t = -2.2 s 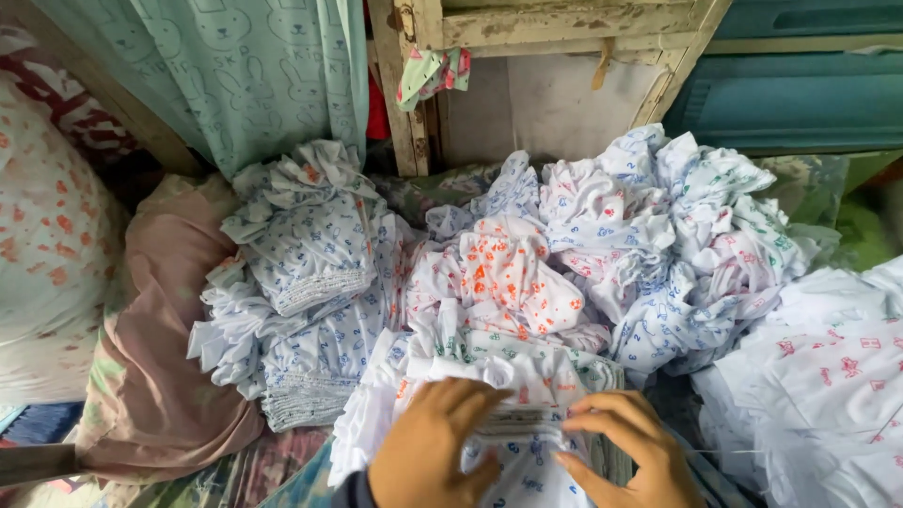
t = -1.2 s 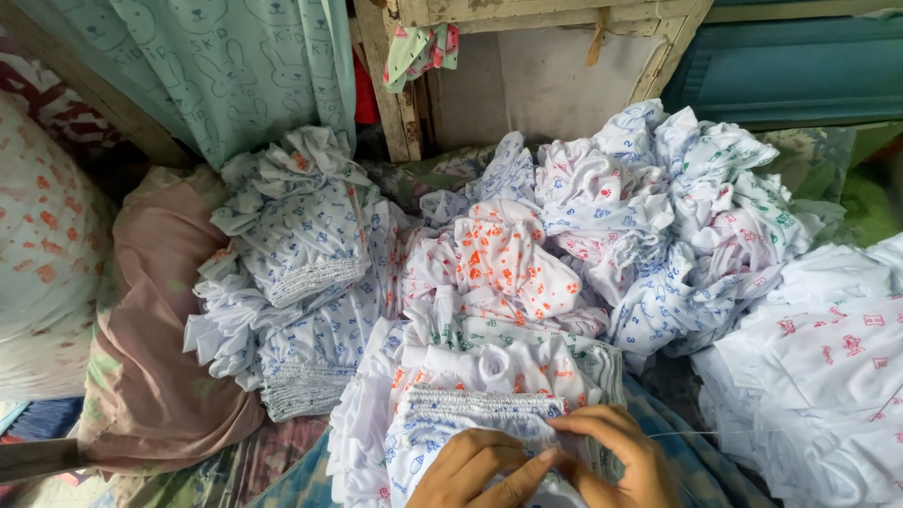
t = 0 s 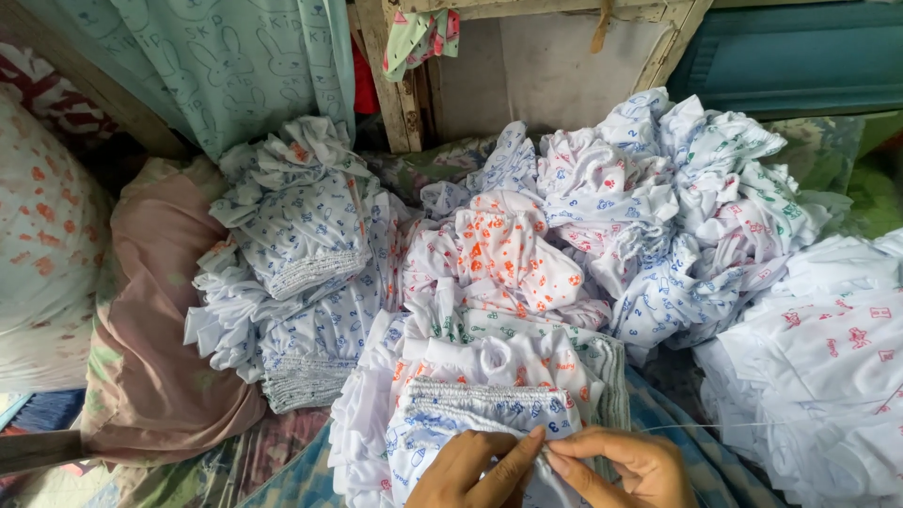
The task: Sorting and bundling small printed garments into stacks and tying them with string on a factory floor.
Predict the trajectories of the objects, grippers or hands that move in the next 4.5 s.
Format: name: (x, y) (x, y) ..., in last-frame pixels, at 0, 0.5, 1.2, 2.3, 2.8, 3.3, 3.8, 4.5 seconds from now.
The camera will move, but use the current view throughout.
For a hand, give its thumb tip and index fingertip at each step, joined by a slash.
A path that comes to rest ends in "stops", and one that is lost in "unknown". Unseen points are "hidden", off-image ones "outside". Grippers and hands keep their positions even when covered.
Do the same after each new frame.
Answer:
bunch of small printed white shorts: (476, 449) (475, 452) (475, 459) (477, 459) (478, 458) (477, 462) (480, 462) (484, 466)
right hand: (563, 475)/(557, 460) (548, 483)/(551, 463) (548, 426)/(556, 404) (551, 477)/(543, 458) (550, 478)/(550, 463) (558, 422)/(562, 402) (559, 469)/(556, 455) (560, 485)/(549, 461)

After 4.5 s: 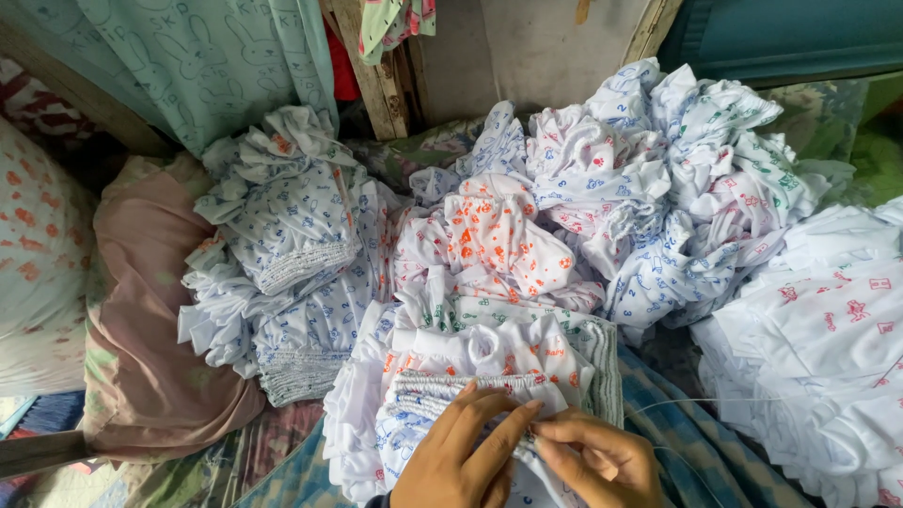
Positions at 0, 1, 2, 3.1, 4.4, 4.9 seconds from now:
left hand: (509, 463)/(534, 404) (469, 474)/(501, 413) (485, 467)/(501, 398) (485, 473)/(505, 406) (466, 482)/(495, 417) (480, 484)/(502, 410)
right hand: (547, 465)/(537, 442) (534, 403)/(533, 378) (529, 433)/(523, 380) (524, 444)/(526, 387) (518, 415)/(519, 382) (521, 450)/(525, 371)

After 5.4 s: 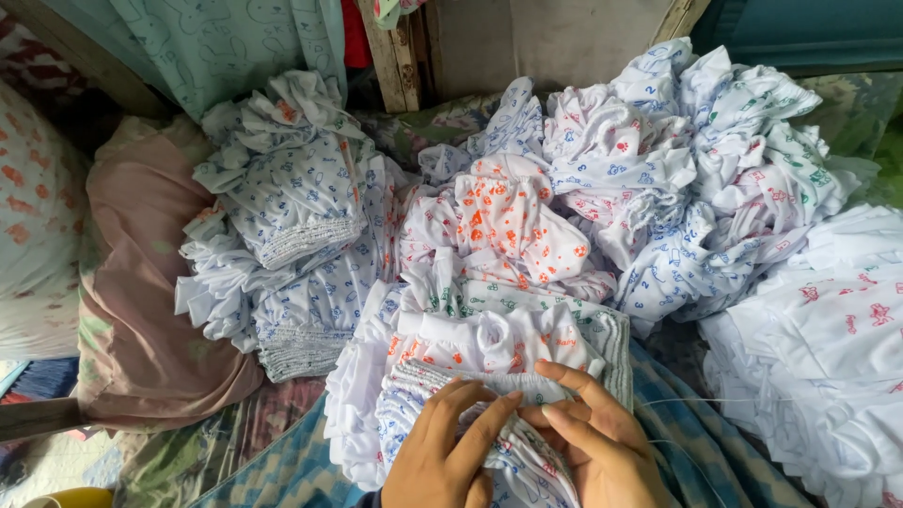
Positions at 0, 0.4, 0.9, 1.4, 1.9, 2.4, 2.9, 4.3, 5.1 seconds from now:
left hand: (499, 461)/(517, 399) (489, 473)/(507, 401) (502, 484)/(507, 414) (490, 472)/(509, 408) (490, 476)/(507, 404) (485, 472)/(509, 397) (484, 480)/(505, 411) (476, 485)/(504, 404) (471, 483)/(500, 397)
right hand: (558, 424)/(541, 370) (568, 456)/(540, 396) (537, 396)/(542, 387) (544, 408)/(540, 380) (525, 441)/(527, 376) (561, 412)/(532, 371) (541, 386)/(543, 381) (520, 433)/(519, 386) (535, 427)/(522, 384)

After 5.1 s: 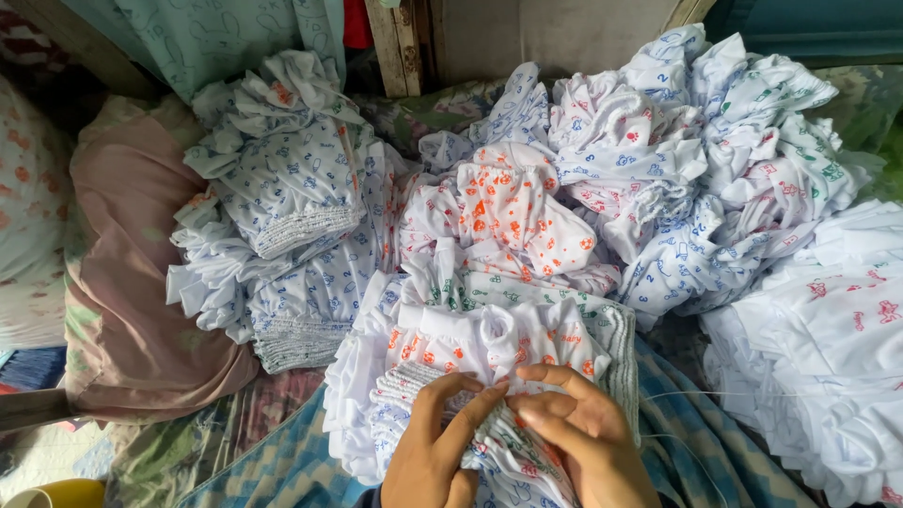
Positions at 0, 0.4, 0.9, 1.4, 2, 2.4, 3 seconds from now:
bunch of small printed white shorts: (471, 435) (468, 438) (474, 444) (479, 440) (477, 442) (485, 440) (490, 434)
left hand: (471, 477)/(502, 390) (451, 479)/(504, 382) (487, 494)/(510, 413) (485, 489)/(525, 400) (479, 480)/(508, 384) (487, 471)/(519, 375) (526, 476)/(544, 392)
right hand: (536, 419)/(522, 375) (561, 406)/(522, 373) (540, 381)/(539, 388) (550, 412)/(533, 376) (524, 418)/(523, 353) (562, 403)/(528, 365) (893, 362)/outside

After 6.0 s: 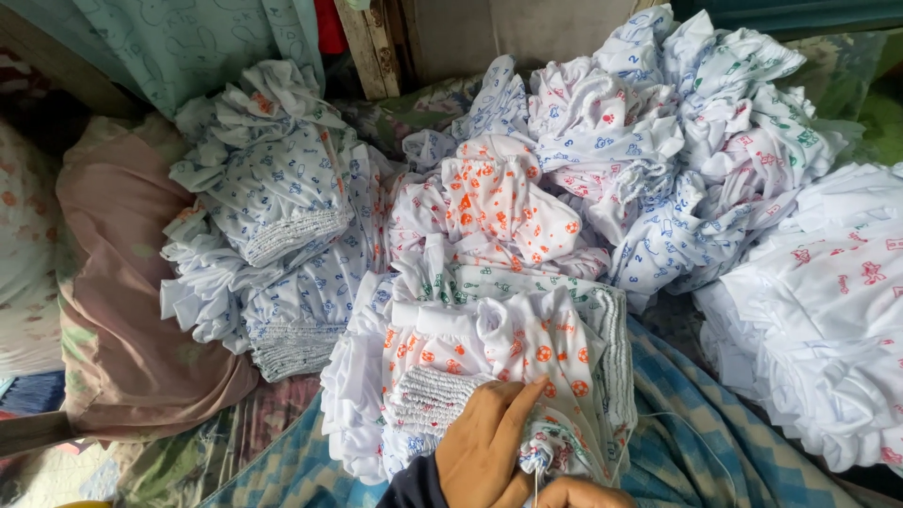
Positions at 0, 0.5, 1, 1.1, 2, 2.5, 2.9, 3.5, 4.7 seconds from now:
short white tying string: hidden hidden hidden (537, 484) (531, 483) (536, 467) (532, 455) (516, 466) (542, 455)
left hand: (527, 468)/(542, 383) (528, 469)/(544, 388) (524, 465)/(544, 388) (524, 465)/(545, 390) (516, 468)/(535, 380) (518, 465)/(542, 382) (520, 478)/(540, 398) (514, 483)/(521, 399) (510, 458)/(510, 396)

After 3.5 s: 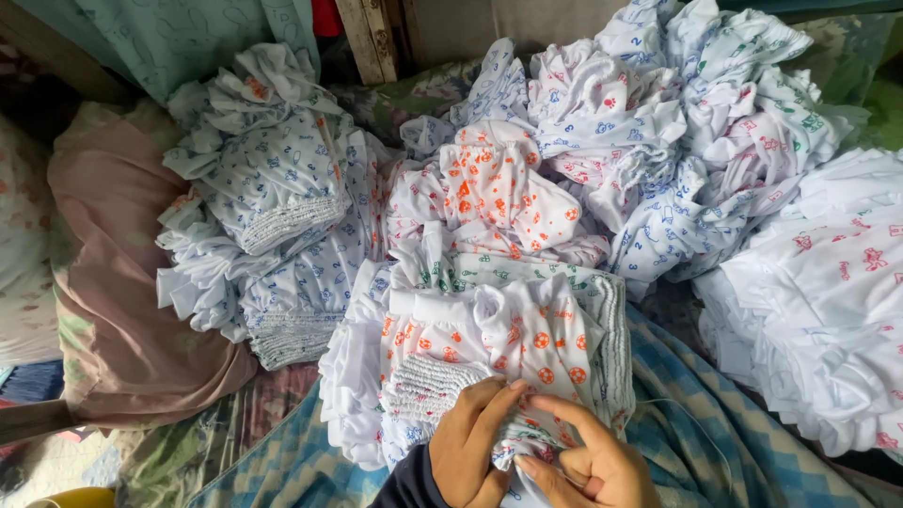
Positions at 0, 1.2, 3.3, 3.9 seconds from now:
short white tying string: (516, 454) (543, 444) (531, 417) (524, 404)
left hand: (514, 471)/(521, 389) (510, 447)/(511, 385) (504, 433)/(520, 381) (493, 445)/(510, 392)
right hand: (531, 478)/(536, 406) (526, 448)/(527, 431) (860, 437)/(840, 411) (570, 339)/(559, 339)

